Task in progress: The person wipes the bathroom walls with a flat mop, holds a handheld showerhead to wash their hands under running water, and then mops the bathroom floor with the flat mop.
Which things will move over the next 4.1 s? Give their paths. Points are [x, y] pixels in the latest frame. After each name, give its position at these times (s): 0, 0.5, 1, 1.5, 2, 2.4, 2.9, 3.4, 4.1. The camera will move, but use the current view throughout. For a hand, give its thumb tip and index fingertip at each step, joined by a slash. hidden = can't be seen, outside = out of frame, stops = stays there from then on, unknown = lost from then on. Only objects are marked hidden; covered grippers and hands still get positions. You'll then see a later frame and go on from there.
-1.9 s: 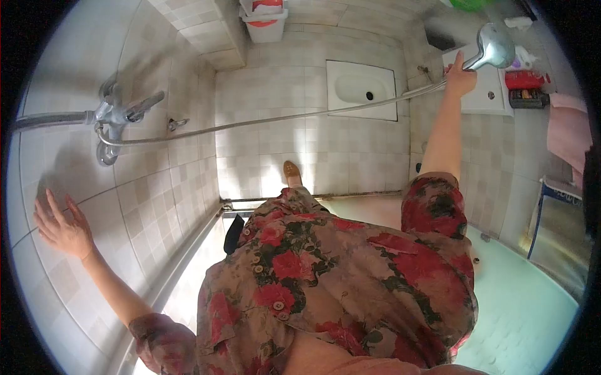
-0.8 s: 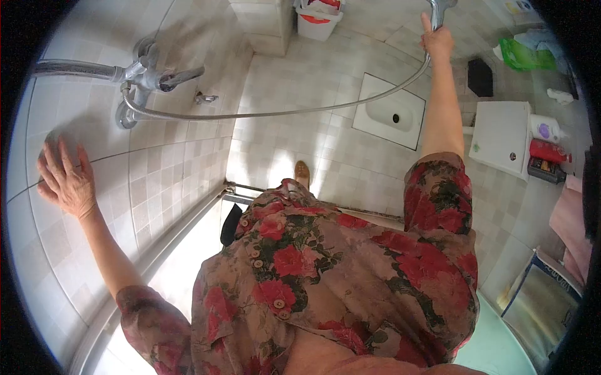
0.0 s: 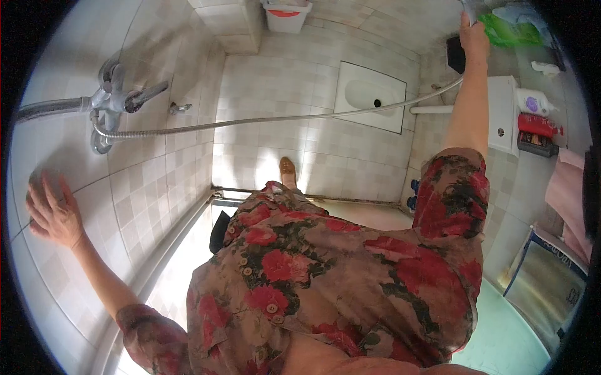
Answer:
chrome handheld showerhead: [469, 9] [486, 28] [490, 38] [494, 74] [503, 97] [501, 94] [501, 106] [501, 114] [459, 110]
left hand: [58, 179]/[42, 173] [57, 179]/[42, 174] [57, 181]/[41, 175] [201, 104]/[199, 72] [355, 115]/[390, 95] [359, 124]/[384, 95] [415, 106]/[400, 84] [402, 99]/[391, 85] [410, 96]/[399, 85]
right hand: [462, 12]/[477, 25] [477, 38]/[486, 50] [482, 54]/[487, 68] [486, 77]/[485, 89] [495, 96]/[492, 107] [495, 94]/[491, 100] [500, 97]/[497, 103] [499, 115]/[492, 122] [458, 92]/[456, 106]

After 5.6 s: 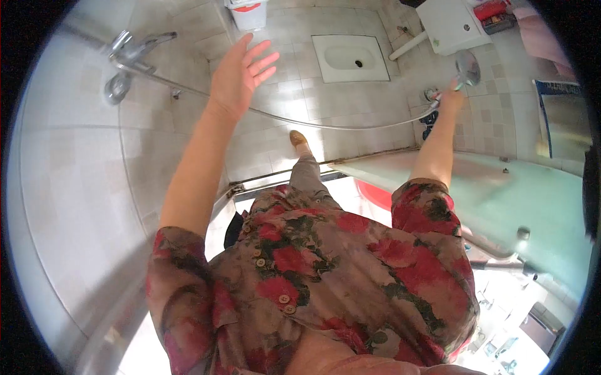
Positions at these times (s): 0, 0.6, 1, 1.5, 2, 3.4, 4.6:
chrome handheld showerhead: [467, 69] [270, 149] [304, 150] [324, 100] outside [428, 28] [373, 1]
left hand: [245, 41]/[255, 37] [233, 128]/[239, 112] [304, 149]/[303, 133] [336, 167]/[335, 144] [334, 53]/[343, 52] [359, 52]/[364, 73] [244, 46]/[234, 31]
right hand: [442, 80]/[445, 90] [300, 171]/[314, 161] [315, 180]/[330, 169] [342, 155]/[357, 144] [336, 51]/[357, 57] [404, 62]/[398, 83] [352, 37]/[346, 43]

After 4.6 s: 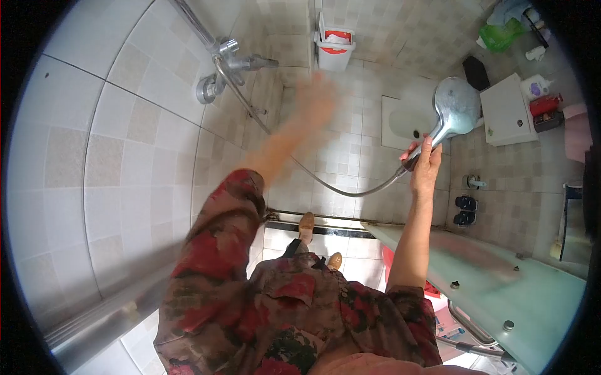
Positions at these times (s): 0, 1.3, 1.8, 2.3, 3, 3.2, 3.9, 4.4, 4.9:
left hand: [337, 104]/[333, 85] [209, 184]/[197, 152] unknown

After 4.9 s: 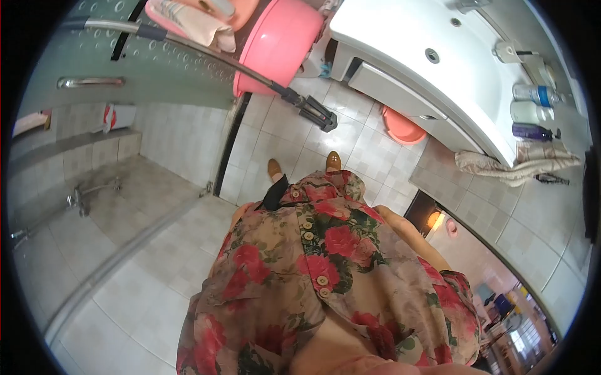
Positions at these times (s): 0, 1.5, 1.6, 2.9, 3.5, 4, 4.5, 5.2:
gray flat mop with metal handle: [202, 50] [202, 50] [202, 50] [242, 49] [251, 192] [331, 150] [288, 173] [247, 176]
left hand: [253, 207]/[252, 202] [254, 227]/[254, 226] [254, 228]/[255, 228] [237, 212]/[238, 207] [268, 189]/[272, 159] [323, 155]/[319, 154] [246, 182]/[236, 182] [257, 168]/[266, 165]
right hand: [371, 217]/[367, 213] [365, 213]/[364, 209] [365, 213]/[364, 208] [214, 30]/[227, 33] [230, 360]/[229, 312] [478, 121]/[469, 72] [412, 225]/[408, 208] [358, 212]/[350, 168]

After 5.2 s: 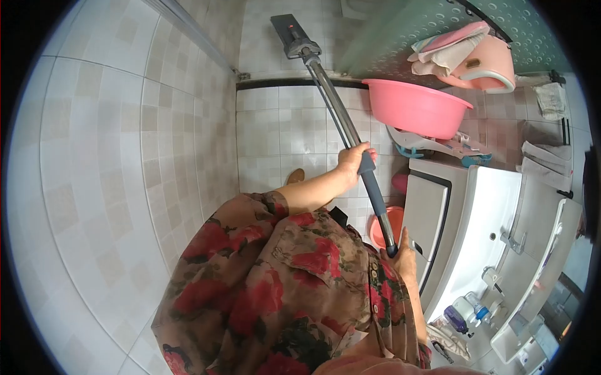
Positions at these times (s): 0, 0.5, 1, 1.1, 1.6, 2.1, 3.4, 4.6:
gray flat mop with metal handle: [349, 133] [354, 159] [375, 191] [376, 188] [353, 190] [350, 188] [408, 274] [388, 204]
left hand: [369, 145]/[372, 151] [375, 211]/[400, 200] [368, 190]/[378, 186] [369, 193]/[379, 186] [340, 180]/[346, 170] [353, 170]/[361, 156] [416, 278]/[425, 278] [397, 198]/[406, 186]
right hand: [381, 251]/[410, 226] [392, 247]/[414, 220] [459, 287]/[462, 266] [486, 292]/[479, 264] [488, 305]/[480, 291] [465, 298]/[457, 289] outside [472, 355]/[473, 351]

